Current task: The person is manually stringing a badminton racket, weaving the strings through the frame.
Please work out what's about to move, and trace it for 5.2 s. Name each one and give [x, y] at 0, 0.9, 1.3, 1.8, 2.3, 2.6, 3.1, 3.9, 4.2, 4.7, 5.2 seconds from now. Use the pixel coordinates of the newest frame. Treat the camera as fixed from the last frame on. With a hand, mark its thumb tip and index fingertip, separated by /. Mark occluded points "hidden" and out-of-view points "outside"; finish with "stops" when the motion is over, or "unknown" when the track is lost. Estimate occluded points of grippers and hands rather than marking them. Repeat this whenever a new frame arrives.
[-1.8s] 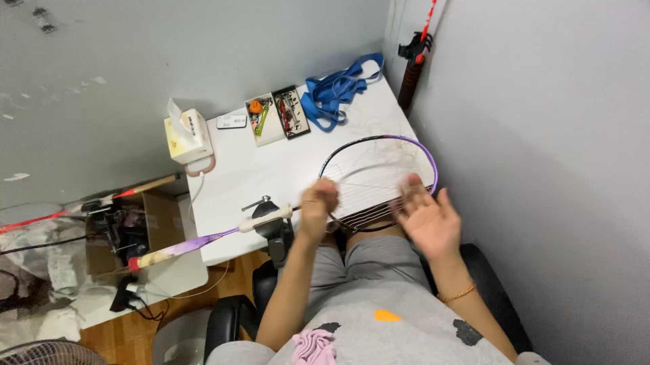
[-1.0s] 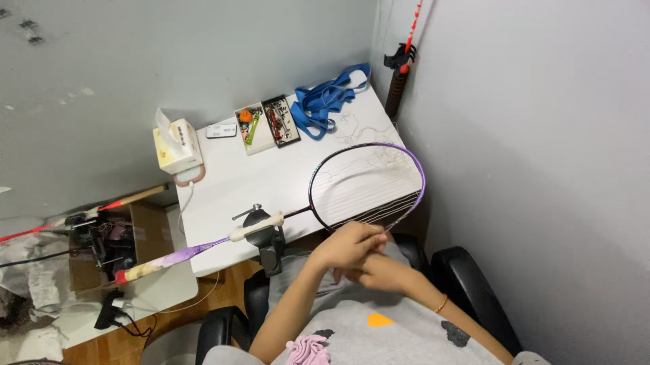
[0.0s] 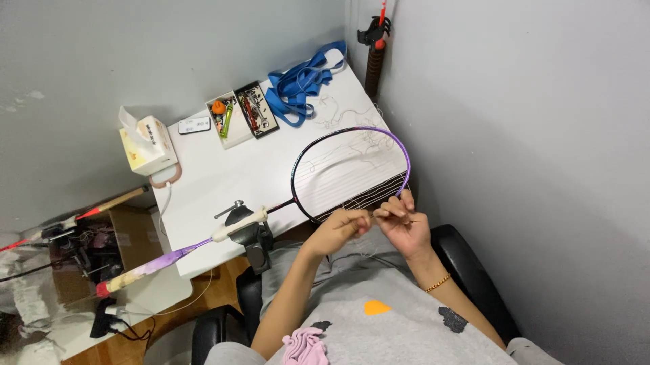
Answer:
thin white racket string: [372, 213] [360, 202] [360, 211] [348, 221] [307, 203] [380, 217] [397, 209] [383, 234] [375, 232] [385, 211] [319, 252]
left hand: [367, 226]/[362, 235] [354, 202]/[351, 218] [354, 205]/[349, 220] [341, 204]/[339, 221] [183, 201]/[187, 209] [357, 208]/[368, 217] [387, 219]/[390, 215] [355, 276]/[356, 270] [303, 266]/[316, 255] [269, 261]/[293, 233] [278, 233]/[272, 216]
right hand: [399, 205]/[409, 203] [361, 118]/[367, 134] outside/[369, 4] [402, 115]/[411, 135] [411, 197]/[423, 209] [411, 212]/[410, 231] [458, 188]/[452, 199] [338, 264]/[341, 269] [395, 246]/[388, 242] [408, 188]/[415, 174] [344, 302]/[343, 310]

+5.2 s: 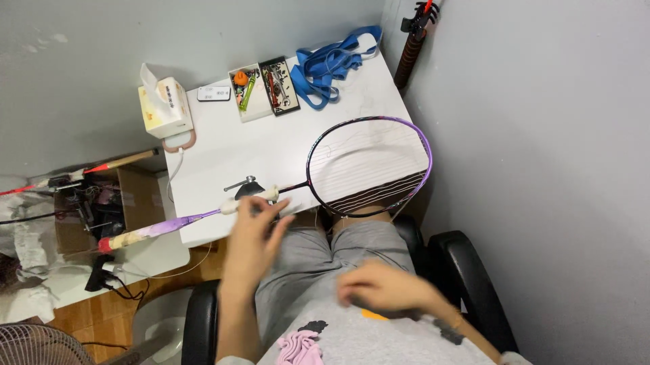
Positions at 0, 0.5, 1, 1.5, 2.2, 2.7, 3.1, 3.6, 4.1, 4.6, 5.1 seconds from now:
thin white racket string: [330, 243] [327, 239] [377, 231] [396, 233] [396, 220] [404, 228] [393, 225] [342, 221] [401, 220] [400, 217] [394, 223]
left hand: [291, 219]/[287, 201] [277, 261]/[272, 278] [358, 233]/[351, 230] [324, 303]/[327, 313] [389, 222]/[395, 225] [365, 236]/[372, 244] [388, 246]/[397, 242] [243, 253]/[257, 259] [394, 228]/[393, 223] [393, 224]/[396, 233] [372, 232]/[373, 242]
right hand: [349, 297]/[347, 305] [388, 216]/[372, 199] [338, 296]/[332, 303] [436, 196]/[422, 190] [407, 225]/[396, 224] [460, 193]/[445, 208] [336, 300]/[352, 303] [444, 193]/[434, 185] [387, 241]/[381, 242] [433, 196]/[411, 199] [442, 187]/[426, 198]

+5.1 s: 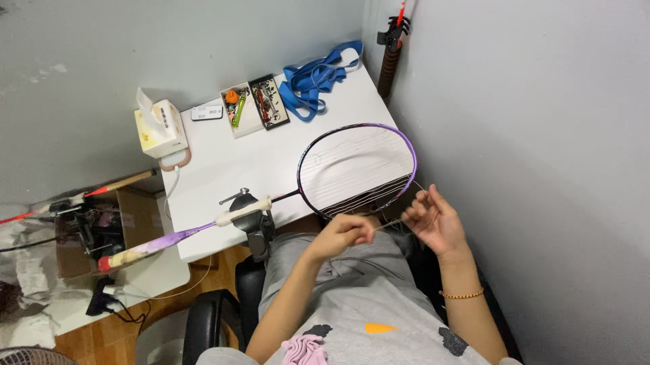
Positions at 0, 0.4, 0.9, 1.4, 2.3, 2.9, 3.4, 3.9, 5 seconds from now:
thin white racket string: [388, 224] [341, 248] [366, 222] [366, 242] [365, 235] [383, 213] [398, 201] [404, 194] [405, 189]
left hand: [366, 233]/[368, 244] [255, 311]/[253, 331] [345, 241]/[353, 240] [332, 290]/[333, 299] [357, 254]/[357, 267] [335, 228]/[348, 205] [392, 209]/[392, 182] [396, 212]/[401, 178] [400, 179]/[403, 175]
right hand: [433, 186]/[418, 198] [391, 233]/[386, 229] [342, 274]/[341, 267] [367, 216]/[367, 209] [413, 189]/[385, 188] [412, 200]/[409, 193] [399, 208]/[392, 204] [408, 197]/[399, 196] [411, 182]/[413, 183]

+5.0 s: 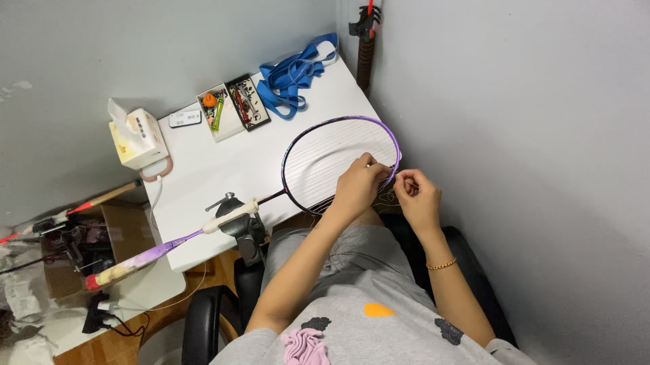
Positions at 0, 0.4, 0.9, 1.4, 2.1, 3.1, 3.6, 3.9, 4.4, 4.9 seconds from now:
thin white racket string: [392, 185] [388, 179] [382, 178] [388, 182] [371, 162] [366, 138] [367, 139] [367, 137] [364, 126] [355, 122]
left hand: [385, 175]/[388, 171] [384, 168]/[380, 164] [377, 167]/[375, 165] [370, 146]/[367, 135] [355, 143]/[352, 129] [361, 145]/[365, 132] [362, 146]/[366, 134] [361, 146]/[365, 133] [366, 119]/[363, 121] [346, 91]/[350, 99]
right hand: [397, 177]/[399, 178] [395, 170]/[401, 162] [386, 161]/[384, 162] [394, 153]/[397, 156] [364, 128]/[367, 128] [370, 135]/[375, 136] [369, 134]/[375, 137] [368, 130]/[375, 135] [359, 130]/[373, 124] [356, 122]/[361, 122]

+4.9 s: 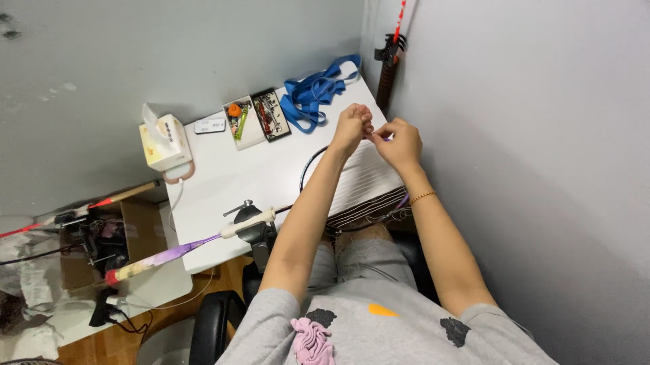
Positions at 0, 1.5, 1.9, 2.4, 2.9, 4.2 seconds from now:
thin white racket string: [370, 135] [367, 126] [335, 168] [350, 148] [291, 135] [272, 154]
left hand: [363, 105]/[366, 112] [345, 111]/[349, 120] [331, 153]/[356, 161] [323, 126]/[328, 140] [205, 135]/[213, 147] [212, 133]/[207, 148]
right hand: [371, 136]/[376, 136] [405, 79]/[395, 86] [315, 182]/[313, 186] [390, 123]/[361, 126] [377, 119]/[366, 117] [328, 159]/[318, 159]

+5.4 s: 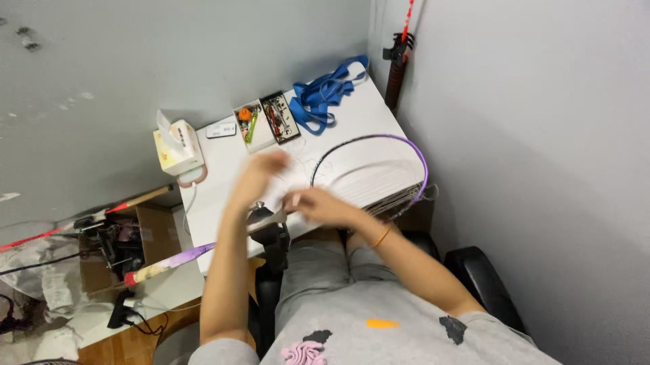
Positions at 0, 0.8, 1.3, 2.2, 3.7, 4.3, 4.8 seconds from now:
thin white racket string: [292, 174] [347, 172] [420, 203] [418, 194] [437, 211] [428, 211] [274, 155]
left hand: [272, 159]/[286, 161] [350, 169]/[356, 167] [315, 146]/[321, 152] [317, 144]/[321, 148] [306, 141]/[311, 147] [221, 133]/[231, 134] [211, 141]/[216, 135]
right hand: [291, 209]/[279, 205] [351, 184]/[351, 171] [428, 210]/[421, 217] [415, 201]/[422, 187] [445, 215]/[448, 217] [441, 220]/[447, 205] [373, 94]/[345, 104]

